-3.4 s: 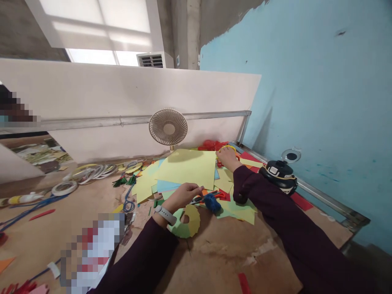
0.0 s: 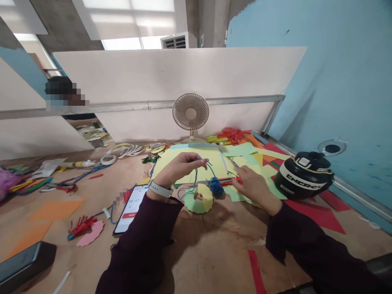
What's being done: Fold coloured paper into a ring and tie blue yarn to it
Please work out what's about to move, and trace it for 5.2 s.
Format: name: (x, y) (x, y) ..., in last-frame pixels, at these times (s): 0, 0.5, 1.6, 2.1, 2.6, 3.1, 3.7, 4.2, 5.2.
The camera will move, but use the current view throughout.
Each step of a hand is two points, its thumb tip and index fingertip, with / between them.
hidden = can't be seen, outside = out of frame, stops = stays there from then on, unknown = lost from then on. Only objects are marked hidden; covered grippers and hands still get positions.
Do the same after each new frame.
red and yellow handled scissors: (236, 176) (244, 180) stops
ball of blue yarn: (216, 187) (227, 164) (212, 173) stops
length of blue yarn: (197, 179) (189, 188) (191, 190) (193, 190) (193, 190) (193, 190) (192, 183) (198, 189) (196, 188)
left hand: (209, 159)/(205, 169) (200, 170)/(196, 179) (201, 176)/(192, 182) (204, 179)/(195, 185) (204, 180)/(196, 187) (205, 181)/(195, 186) (202, 173)/(195, 180) (204, 182)/(198, 188) (199, 183)/(192, 189)
right hand: (233, 180)/(233, 172) (223, 169)/(222, 161) (204, 182)/(202, 189) (209, 175)/(203, 194) (205, 183)/(202, 193) (205, 182)/(201, 193) (211, 171)/(209, 185) (206, 174)/(206, 193) (207, 192)/(205, 202)

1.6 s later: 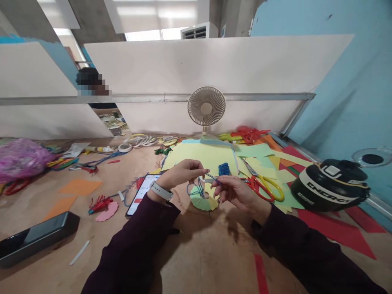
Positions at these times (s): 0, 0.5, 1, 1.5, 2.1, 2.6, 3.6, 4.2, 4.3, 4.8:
left hand: (213, 172)/(202, 177) (216, 175)/(206, 180) (216, 177)/(206, 182) (216, 177)/(206, 181) (214, 169)/(206, 175) (216, 178)/(208, 184) (210, 179)/(203, 184) (206, 175)/(198, 180) stops
right hand: (215, 178)/(212, 186) (220, 173)/(213, 190) (216, 180)/(212, 189) (216, 178)/(211, 189) (224, 168)/(221, 182) (217, 171)/(216, 189) (218, 189)/(214, 198) (220, 190)/(213, 202) (220, 191)/(214, 202) (220, 196)/(214, 208)

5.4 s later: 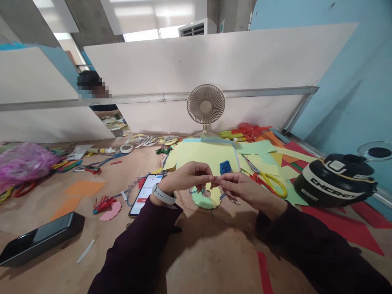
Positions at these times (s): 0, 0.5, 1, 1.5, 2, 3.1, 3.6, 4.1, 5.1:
length of blue yarn: (216, 183) (218, 157) (206, 166) (205, 198) (209, 211) (207, 191) (204, 191) (215, 198) (221, 198)
green and yellow folded paper ring: (206, 195) (206, 195) (206, 195) (206, 195) (207, 197) (208, 173) (206, 177) (211, 192) (218, 194)
left hand: (218, 179)/(212, 184) (190, 162)/(185, 168) (171, 146)/(171, 152) (200, 153)/(197, 161) (209, 169)/(209, 156) (199, 165)/(200, 163) (207, 170)/(208, 168) (219, 179)/(216, 178) (220, 186)/(221, 170)
right hand: (218, 183)/(215, 188) (252, 155)/(253, 157) (245, 183)/(250, 187) (223, 224)/(229, 224) (208, 193)/(217, 187) (216, 170)/(219, 169) (215, 173)/(216, 170) (216, 175)/(213, 175) (223, 163)/(225, 164)

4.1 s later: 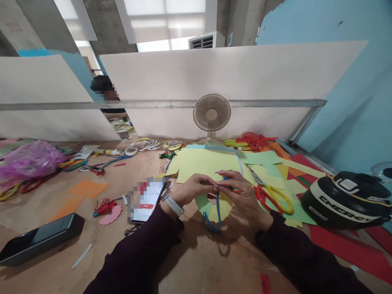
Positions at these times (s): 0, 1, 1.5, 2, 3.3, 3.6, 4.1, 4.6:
length of blue yarn: (217, 210) (223, 211) (225, 219) (223, 221) (213, 203) (213, 203) (215, 204) (217, 205)
green and yellow folded paper ring: (214, 204) (220, 206) (227, 216) (230, 223) (214, 190) (215, 190) (216, 192) (218, 193)
left hand: (222, 190)/(218, 189) (223, 198)/(224, 180) (224, 207)/(232, 194) (232, 198)/(232, 203) (205, 173)/(210, 176) (208, 175)/(211, 176) (208, 175)/(211, 178) (211, 179)/(214, 179)
right hand: (219, 186)/(216, 185) (227, 173)/(229, 174) (221, 176)/(224, 178) (218, 180)/(220, 182) (220, 180)/(220, 185) (222, 180)/(221, 187) (223, 179)/(223, 187) (230, 179)/(228, 188)

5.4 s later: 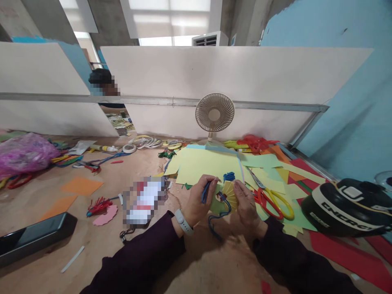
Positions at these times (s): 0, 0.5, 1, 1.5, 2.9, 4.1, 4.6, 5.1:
left hand: (216, 183)/(218, 183) (215, 183)/(218, 183) (215, 181)/(218, 183) (218, 188)/(219, 181) (217, 189)/(218, 181) (218, 190)/(220, 181) (214, 181)/(215, 179) (226, 196)/(220, 186)

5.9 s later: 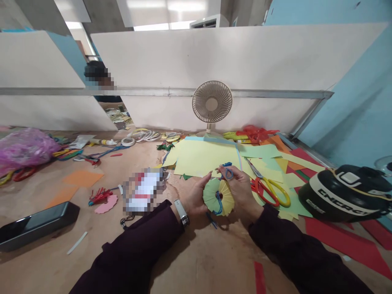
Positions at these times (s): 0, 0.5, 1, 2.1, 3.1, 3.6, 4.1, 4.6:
length of blue yarn: (218, 205) (213, 200) (211, 202) (212, 192) (210, 211) (203, 225) (201, 225) (203, 221)
green and yellow folded paper ring: (219, 197) (209, 193) (206, 190) (206, 177) (206, 195) (205, 204) (207, 209) (209, 206)
left hand: (213, 172)/(230, 183) (204, 173)/(224, 184) (200, 170)/(217, 178) (201, 169)/(206, 172) (210, 182)/(207, 180) (210, 185)/(207, 187) (213, 185)/(211, 188) (212, 196)/(210, 192)
right hand: (221, 168)/(219, 173) (206, 166)/(204, 168) (205, 167)/(204, 173) (219, 153)/(216, 164) (212, 229)/(225, 238) (214, 191)/(219, 197) (212, 178)/(212, 183) (215, 175)/(218, 179)

